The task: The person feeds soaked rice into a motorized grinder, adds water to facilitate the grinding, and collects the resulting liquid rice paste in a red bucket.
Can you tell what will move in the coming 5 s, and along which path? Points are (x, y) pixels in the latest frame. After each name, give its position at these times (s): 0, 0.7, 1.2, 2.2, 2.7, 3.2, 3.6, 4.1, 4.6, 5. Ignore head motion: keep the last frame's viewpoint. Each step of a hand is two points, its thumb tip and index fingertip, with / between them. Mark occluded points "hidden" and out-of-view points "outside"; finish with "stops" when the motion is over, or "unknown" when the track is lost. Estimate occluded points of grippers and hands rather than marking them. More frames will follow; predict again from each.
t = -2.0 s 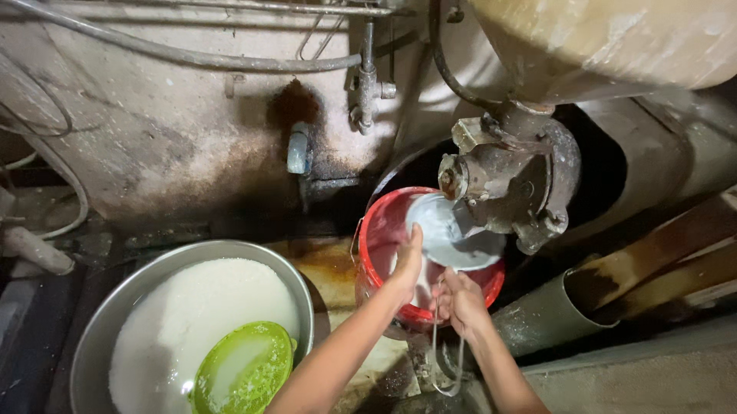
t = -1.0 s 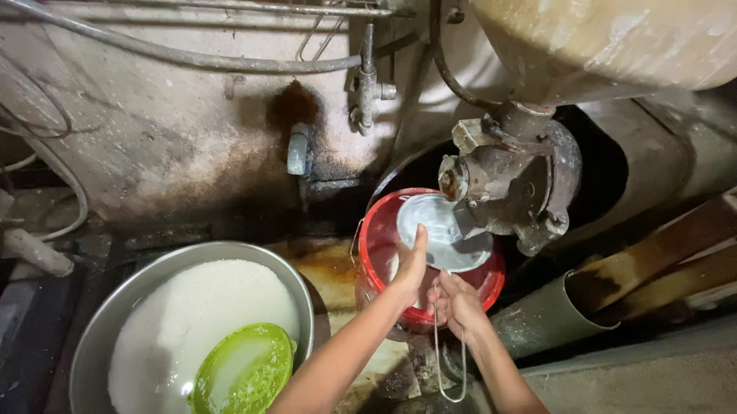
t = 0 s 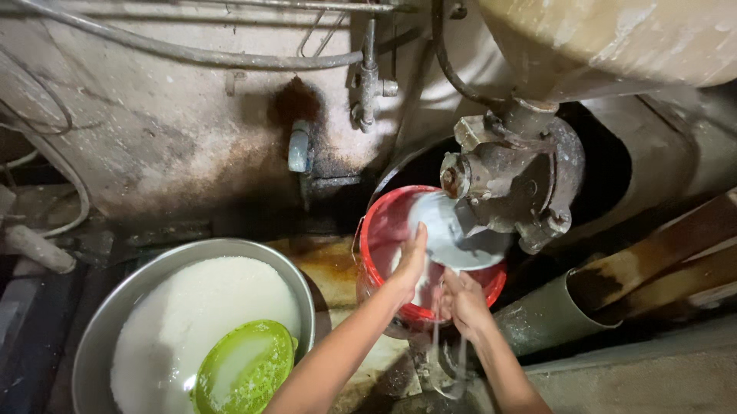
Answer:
metal sieve with wire handle: (458, 231) (470, 232) (462, 231) (458, 231) (468, 233) (473, 239) (454, 236) (449, 237) (464, 236) (459, 235)
left hand: (430, 215)/(409, 238) (427, 221)/(410, 233) (428, 222)/(411, 233) (431, 222)/(412, 233) (427, 217)/(416, 227) (424, 224)/(422, 232) (419, 225)/(400, 242) stops
right hand: (447, 268)/(441, 277) (457, 267)/(451, 275) (455, 269)/(448, 279) (448, 271)/(443, 280) (451, 270)/(448, 280) (455, 274)/(456, 287) (449, 277)/(447, 291) (447, 278)/(445, 292) (451, 275)/(452, 289) (450, 274)/(446, 287)

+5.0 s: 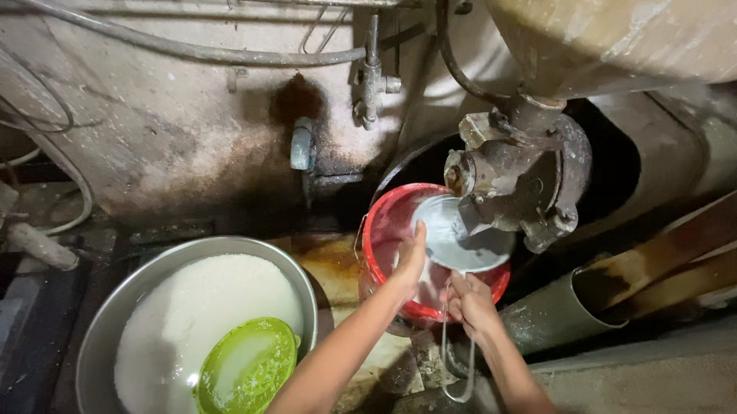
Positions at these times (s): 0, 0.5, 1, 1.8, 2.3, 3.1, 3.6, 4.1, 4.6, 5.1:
metal sieve with wire handle: (462, 233) (453, 231) (452, 223) (459, 222) (466, 226) (472, 226) (466, 225) (451, 224) (451, 225) (465, 228)
right hand: (453, 272)/(448, 285) (450, 271)/(447, 286) (447, 264)/(442, 276) (447, 260)/(440, 269) (449, 262)/(445, 270) (449, 259)/(442, 268) (447, 260)/(442, 266) (442, 263)/(438, 272) stops

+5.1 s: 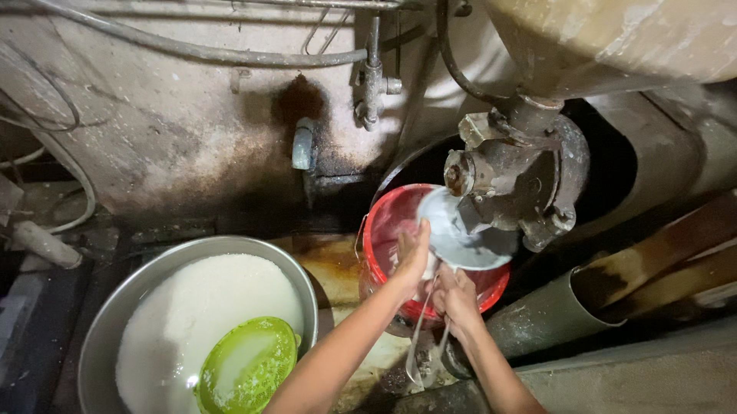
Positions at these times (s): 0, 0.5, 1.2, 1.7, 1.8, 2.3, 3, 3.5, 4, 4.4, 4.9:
metal sieve with wire handle: (465, 229) (468, 232) (449, 230) (463, 232) (448, 228) (456, 231) (472, 235) (463, 235) (454, 236) (468, 232) (470, 230)
left hand: (430, 219)/(407, 233) (428, 220)/(401, 235) (426, 218)/(400, 231) (427, 222)/(401, 235) (426, 222)/(397, 237) (421, 222)/(402, 230) (417, 223)/(404, 239) (417, 225)/(417, 243) (415, 225)/(405, 243) (425, 218)/(417, 239) (426, 215)/(408, 232)
right hand: (442, 264)/(438, 274) (448, 266)/(442, 272) (437, 270)/(433, 279) (444, 268)/(438, 277) (439, 269)/(436, 278) (440, 271)/(439, 283) (453, 271)/(455, 286) (449, 275)/(448, 289) (443, 276)/(445, 289) (446, 269)/(442, 277) (451, 267)/(447, 274)

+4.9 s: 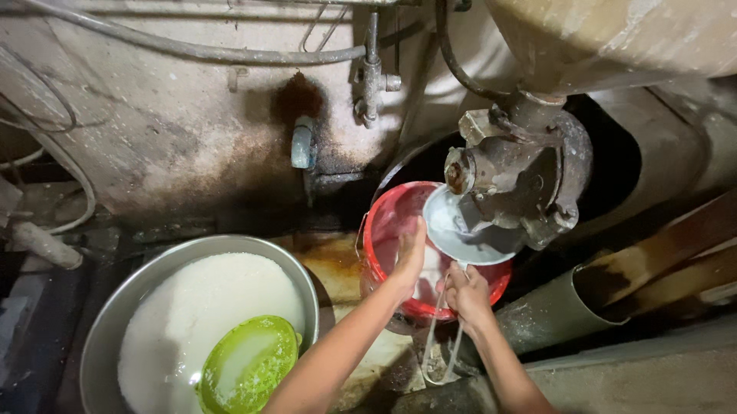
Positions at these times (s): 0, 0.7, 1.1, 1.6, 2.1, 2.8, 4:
metal sieve with wire handle: (472, 227) (458, 224) (470, 225) (456, 228) (449, 234) (467, 234) (448, 231)
left hand: (427, 213)/(410, 230) (428, 216)/(412, 234) (429, 218)/(405, 231) (405, 216)/(386, 235) (399, 221)/(382, 235) (403, 223)/(391, 240) (417, 222)/(398, 245)
right hand: (453, 264)/(449, 271) (449, 265)/(444, 273) (451, 261)/(447, 270) (446, 261)/(443, 280) (445, 266)/(444, 283) (449, 272)/(448, 282) (444, 267)/(439, 284)

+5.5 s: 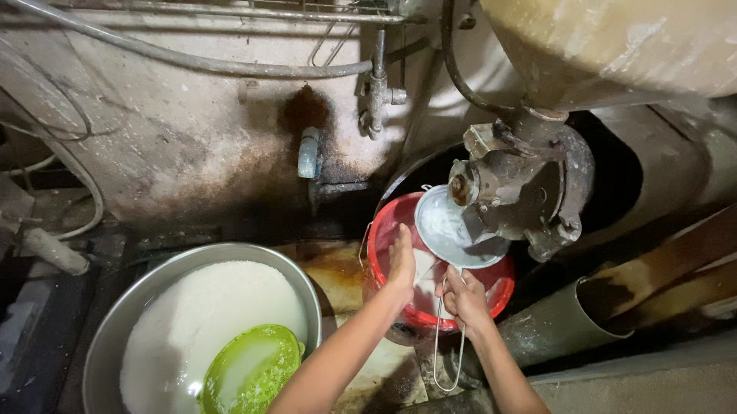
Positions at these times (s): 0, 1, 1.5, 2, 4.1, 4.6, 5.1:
long metal spoon: hidden hidden hidden hidden hidden (490, 319) (468, 259)
left hand: (402, 223)/(399, 237) (415, 219)/(407, 239) (445, 271)/(406, 239) (386, 295)/(396, 263) (384, 304)/(388, 263) (386, 305)/(385, 267) (388, 299)/(383, 267)
right hand: (452, 266)/(446, 275) (445, 273)/(444, 283) (430, 259)/(429, 268) (422, 249)/(419, 256) unknown

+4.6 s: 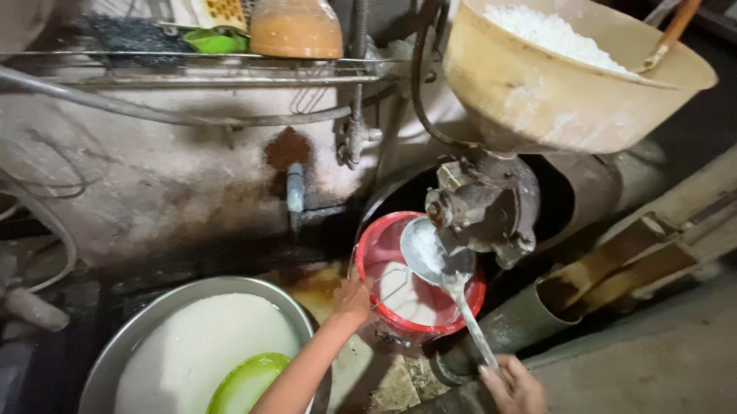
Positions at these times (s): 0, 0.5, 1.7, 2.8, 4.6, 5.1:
long metal spoon: (470, 319) (447, 269) (439, 252) (454, 245) hidden hidden
left hand: (378, 318)/(372, 282) (378, 312)/(371, 283) (376, 311)/(373, 280) (375, 311)/(373, 285) (371, 295)/(371, 297) (371, 299)/(371, 290)
right hand: (486, 370)/(490, 364) (451, 311)/(448, 314) (437, 284)/(440, 272) (472, 291)/(463, 248) unknown

